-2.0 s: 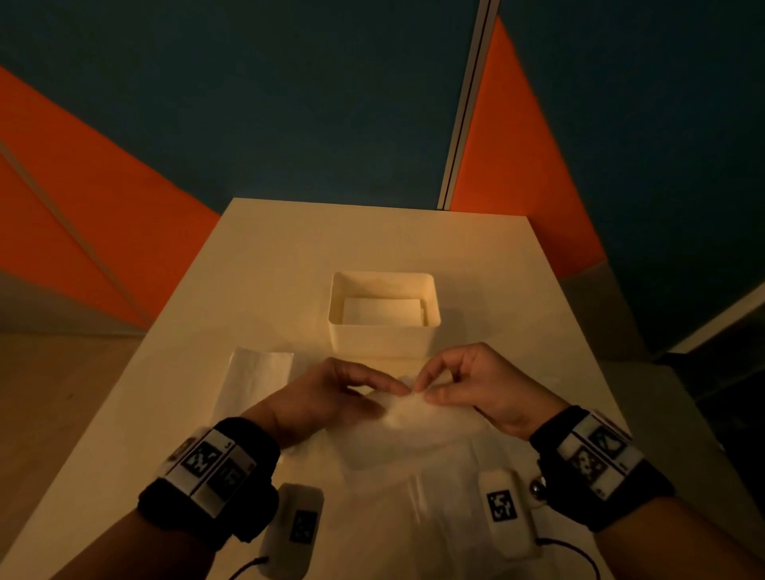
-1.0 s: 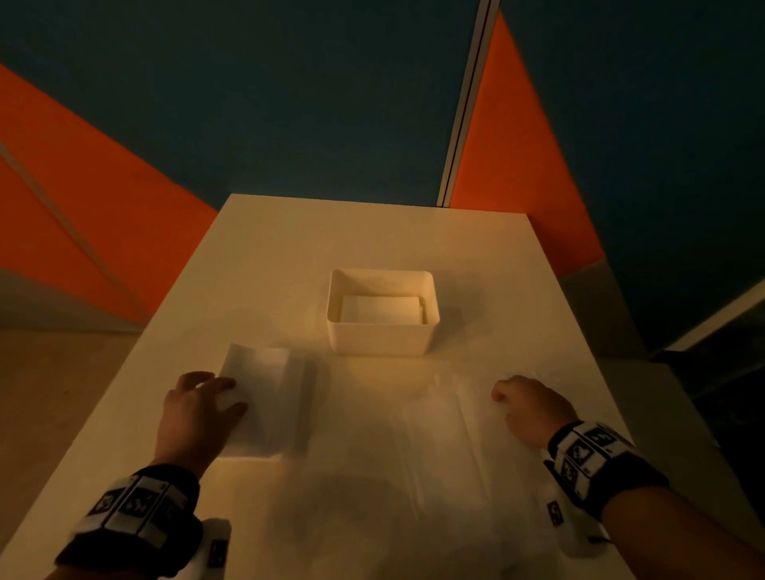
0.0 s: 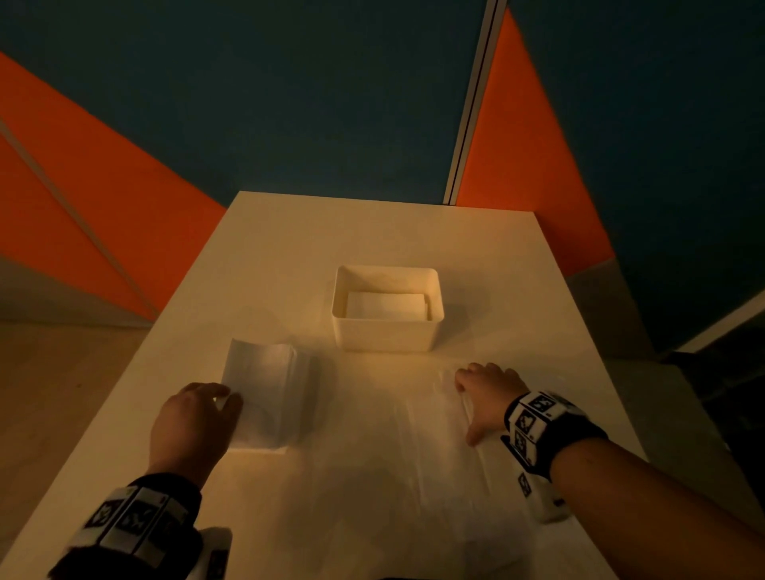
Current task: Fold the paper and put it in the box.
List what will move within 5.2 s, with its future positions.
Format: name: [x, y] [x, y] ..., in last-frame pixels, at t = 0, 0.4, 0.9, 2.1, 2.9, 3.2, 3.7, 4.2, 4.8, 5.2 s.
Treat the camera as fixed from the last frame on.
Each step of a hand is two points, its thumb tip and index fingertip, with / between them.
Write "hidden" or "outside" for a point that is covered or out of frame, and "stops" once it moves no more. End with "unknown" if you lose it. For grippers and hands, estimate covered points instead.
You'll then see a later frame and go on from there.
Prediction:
white paper sheet: [448, 452] [448, 452] [451, 453] [421, 349] [412, 417] [336, 362] [268, 387] [278, 393] [268, 372] [268, 372]
white paper sheet: hidden hidden hidden hidden hidden hidden hidden [486, 450] [487, 442] [491, 402]
left hand: [235, 394]/[228, 395] [242, 399]/[231, 392] [273, 394]/[257, 368] [378, 340]/[390, 325] [396, 379]/[417, 366] [316, 359]/[332, 332] [244, 391]/[248, 359] [238, 409]/[252, 379] [241, 410]/[249, 374] [314, 384]/[316, 358]
right hand: [464, 440]/[458, 388] [465, 442]/[461, 392] [467, 445]/[460, 393] [457, 342]/[447, 320] [426, 375]/[420, 355] [448, 361]/[443, 352] [490, 388]/[486, 383] [519, 432]/[489, 392] [511, 408]/[511, 396] [483, 367]/[490, 362]

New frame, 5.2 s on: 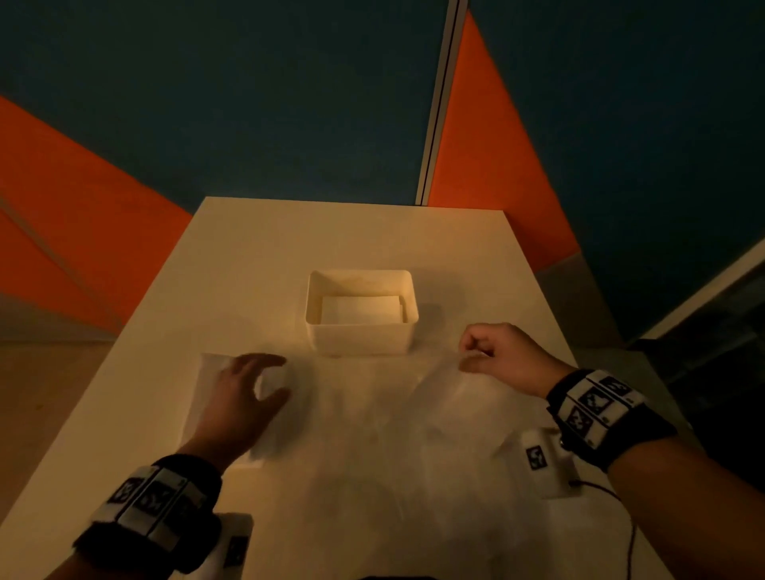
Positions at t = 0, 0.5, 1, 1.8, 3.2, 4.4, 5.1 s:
white paper sheet: [466, 401] [409, 378] [393, 378] [334, 414] [229, 394] stops
white paper sheet: hidden hidden hidden hidden [461, 443] [382, 355] [390, 419]
left hand: [289, 394]/[291, 367] [383, 389]/[382, 344] [340, 354]/[363, 354] [323, 392]/[341, 368] [224, 423]/[220, 394] [358, 351]/[366, 337] [360, 384]/[385, 371]
right hand: [458, 366]/[463, 361] [427, 334]/[424, 329] [437, 350]/[425, 352] [404, 389]/[400, 375] [488, 431]/[484, 396] [427, 361]/[419, 338] [411, 388]/[404, 344]

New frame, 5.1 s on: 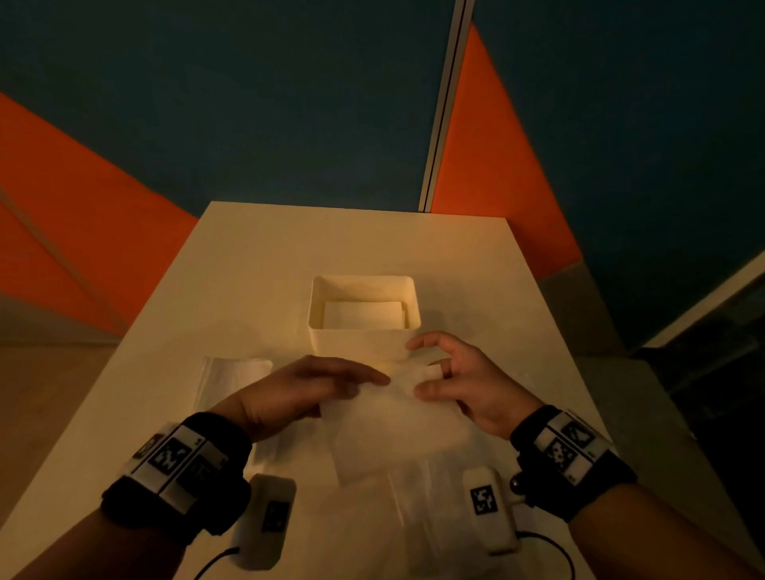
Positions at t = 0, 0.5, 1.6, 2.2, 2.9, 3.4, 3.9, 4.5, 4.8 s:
white paper sheet: [392, 425] [271, 389] [235, 405] stops
white paper sheet: hidden hidden [459, 455] [459, 455] [468, 436] [416, 377] [402, 376] [384, 422] [337, 420]
left hand: [363, 389]/[387, 377] [250, 385]/[262, 357] [207, 437]/[208, 405] [209, 437]/[211, 406] [228, 421]/[210, 376] [375, 404]/[366, 370] [358, 375]/[367, 327] [351, 378]/[376, 374] [337, 420]/[353, 392]
right hand: [413, 394]/[407, 350] [462, 407]/[458, 389] [490, 437]/[466, 387] [495, 441]/[475, 398] [480, 381]/[477, 378] [436, 315]/[435, 315] [439, 349]/[428, 338] [410, 400]/[398, 341] [397, 397]/[391, 365]

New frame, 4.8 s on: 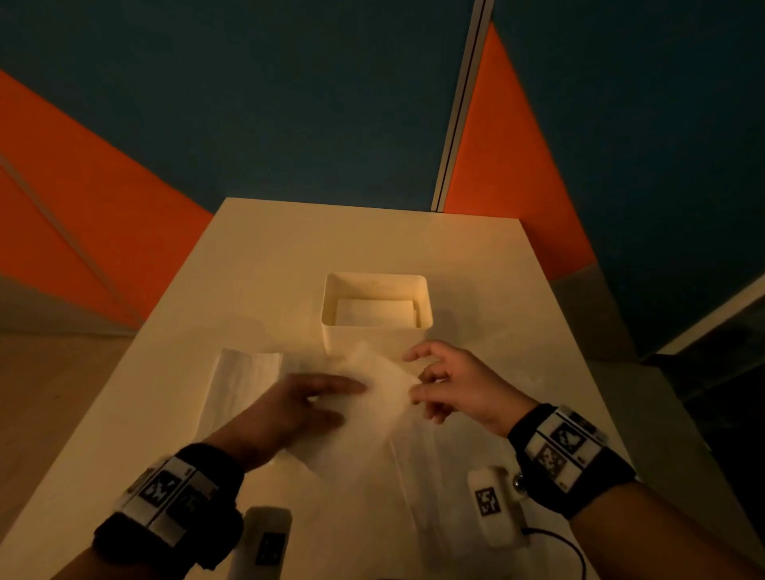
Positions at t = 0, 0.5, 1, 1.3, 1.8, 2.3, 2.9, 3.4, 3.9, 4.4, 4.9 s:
white paper sheet: [355, 415] [241, 404] [250, 393] [250, 393] [250, 393] [250, 393] [250, 393] [250, 393] hidden hidden hidden
white paper sheet: hidden [465, 450] [465, 450] [465, 450] [466, 431] [473, 378] [419, 384] [381, 474] [246, 383] [235, 405] [241, 389]
left hand: [349, 416]/[365, 389] [226, 413]/[233, 384] [235, 422]/[231, 388] [240, 418]/[228, 377] [252, 413]/[240, 370] [352, 406]/[345, 365] [379, 370]/[385, 366] [374, 446]/[401, 421] [229, 384]/[241, 352] [217, 410]/[226, 382] [227, 414]/[227, 376]
right hand: [409, 395]/[403, 363] [486, 478]/[460, 392] [490, 453]/[466, 380] [486, 438]/[479, 366] [487, 433]/[473, 363] [472, 348]/[466, 346] [459, 359]/[435, 353] [403, 439]/[386, 393] [484, 445]/[468, 386] [492, 455]/[471, 396] [491, 435]/[489, 426]

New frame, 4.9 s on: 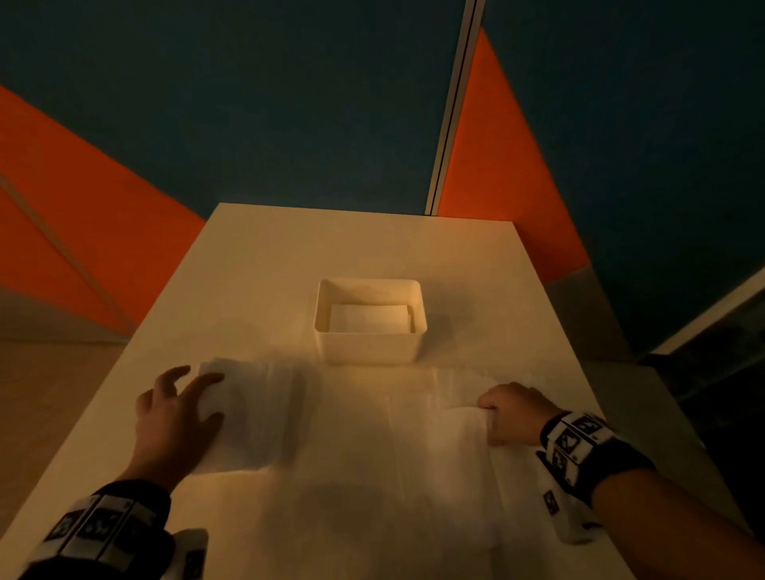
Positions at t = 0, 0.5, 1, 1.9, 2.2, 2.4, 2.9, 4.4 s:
white paper sheet: [460, 466] [441, 406] [410, 376] [332, 409] [236, 400] [243, 410] stops
white paper sheet: hidden hidden hidden hidden hidden hidden [472, 436] [437, 391]
left hand: [219, 423]/[220, 385] [360, 412]/[346, 378] [364, 368]/[374, 348] [317, 406]/[327, 373] [216, 399]/[216, 368] [215, 409]/[215, 379] [225, 430]/[221, 396] [395, 382]/[398, 367]
right hand: [486, 441]/[485, 431] [440, 365]/[432, 353] [442, 364]/[431, 337] [414, 387]/[413, 368] [452, 390]/[449, 380] [459, 390]/[456, 381] [499, 435]/[505, 384] [456, 357]/[445, 344]

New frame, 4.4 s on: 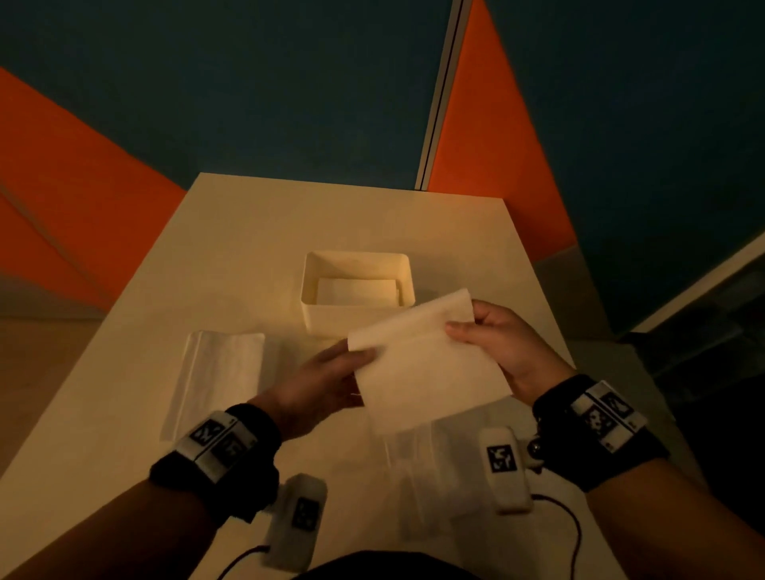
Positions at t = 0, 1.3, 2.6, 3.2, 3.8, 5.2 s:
white paper sheet: [424, 362] [244, 374] [229, 381] [229, 381] [229, 381] hidden
white paper sheet: hidden hidden [454, 421] [461, 420] [404, 330] [247, 372]
left hand: [382, 351]/[385, 338] [237, 370]/[247, 345] [219, 401]/[213, 374] [224, 392]/[215, 366] [367, 339]/[384, 338] [233, 368]/[241, 338]
right hand: [444, 328]/[433, 315] [457, 382]/[456, 369] [480, 410]/[479, 368] [484, 390]/[488, 381] [431, 320]/[422, 306] [455, 390]/[457, 369]

